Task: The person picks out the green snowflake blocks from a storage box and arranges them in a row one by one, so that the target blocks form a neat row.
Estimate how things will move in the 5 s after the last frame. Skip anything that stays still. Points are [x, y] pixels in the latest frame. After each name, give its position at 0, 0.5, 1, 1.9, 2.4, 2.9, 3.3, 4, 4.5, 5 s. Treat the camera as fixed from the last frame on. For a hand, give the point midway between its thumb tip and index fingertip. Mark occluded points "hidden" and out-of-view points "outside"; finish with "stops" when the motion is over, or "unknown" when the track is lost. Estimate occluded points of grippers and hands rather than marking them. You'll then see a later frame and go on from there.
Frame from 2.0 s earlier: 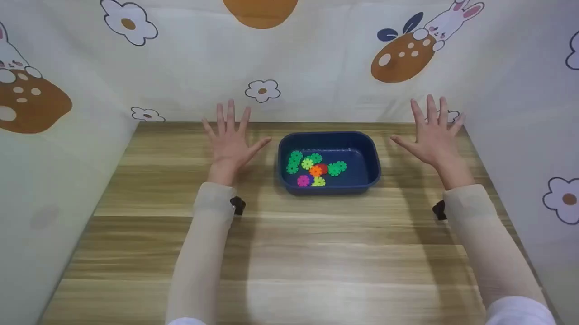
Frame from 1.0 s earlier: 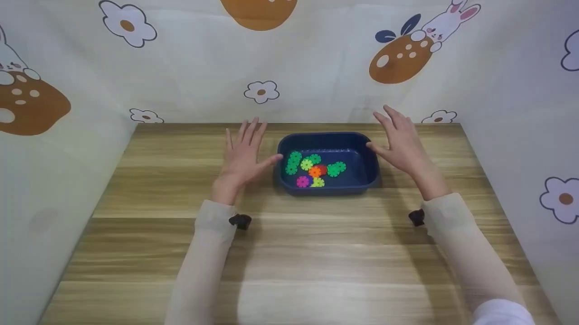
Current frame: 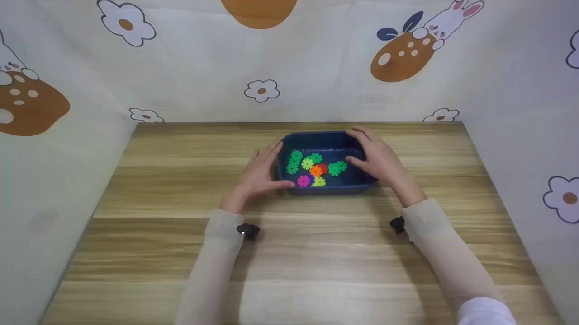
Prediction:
green snowflake block: [334, 169] [334, 169] [334, 169] [330, 170] [331, 158] [339, 145] [348, 137] [365, 133] [377, 129] [380, 133]
right hand: [343, 147] [333, 158] [332, 169] [330, 169] [331, 157] [340, 144] [349, 136] [366, 132] [378, 131] [382, 135]

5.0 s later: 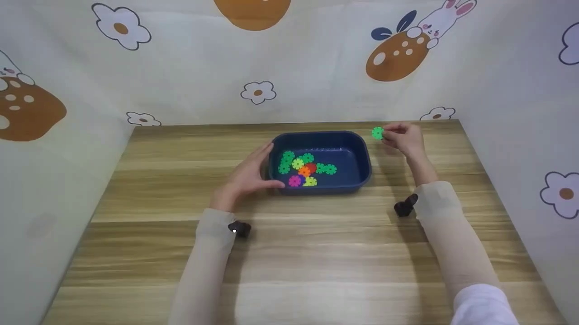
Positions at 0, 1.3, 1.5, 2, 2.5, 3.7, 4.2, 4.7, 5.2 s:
right hand: [379, 134] [385, 141] [386, 141] [389, 139] [386, 136] [348, 132] [331, 139] [324, 146] [317, 158]

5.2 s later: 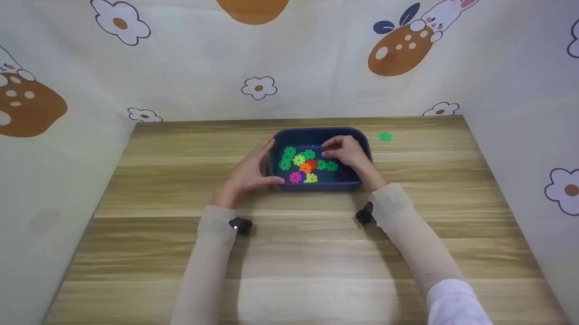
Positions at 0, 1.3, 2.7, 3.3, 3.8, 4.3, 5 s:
green snowflake block: [322, 164] [322, 159] [338, 136] [354, 132] [366, 131] [377, 133] [382, 139]
right hand: [319, 154] [319, 158] [338, 134] [353, 130] [366, 130] [377, 133] [383, 138]

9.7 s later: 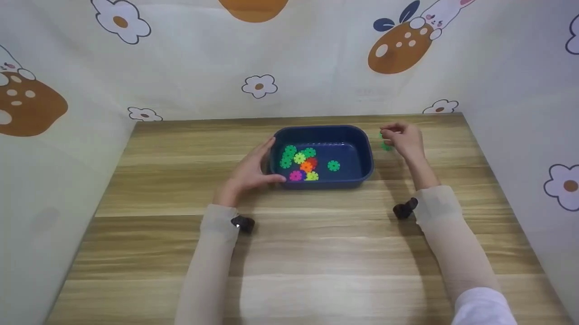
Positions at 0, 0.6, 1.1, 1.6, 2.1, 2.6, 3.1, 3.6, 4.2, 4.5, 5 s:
green snowflake block: [334, 165] [334, 165] [334, 165] [334, 165] [334, 165] [334, 165] [329, 164] [323, 165] [321, 162] [321, 156] [329, 146]
right hand: [379, 132] [367, 130] [352, 134] [334, 142] [326, 153] [329, 166] [329, 167] [324, 167] [320, 160] [321, 154] [330, 144]

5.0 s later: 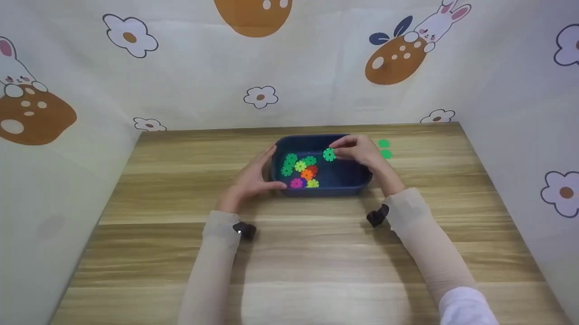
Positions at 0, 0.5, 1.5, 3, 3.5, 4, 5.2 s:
green snowflake block: [328, 154] [347, 145] [374, 146] [389, 156] [390, 160] stops
right hand: [329, 152] [348, 143] [376, 144] [390, 155] [389, 160] stops

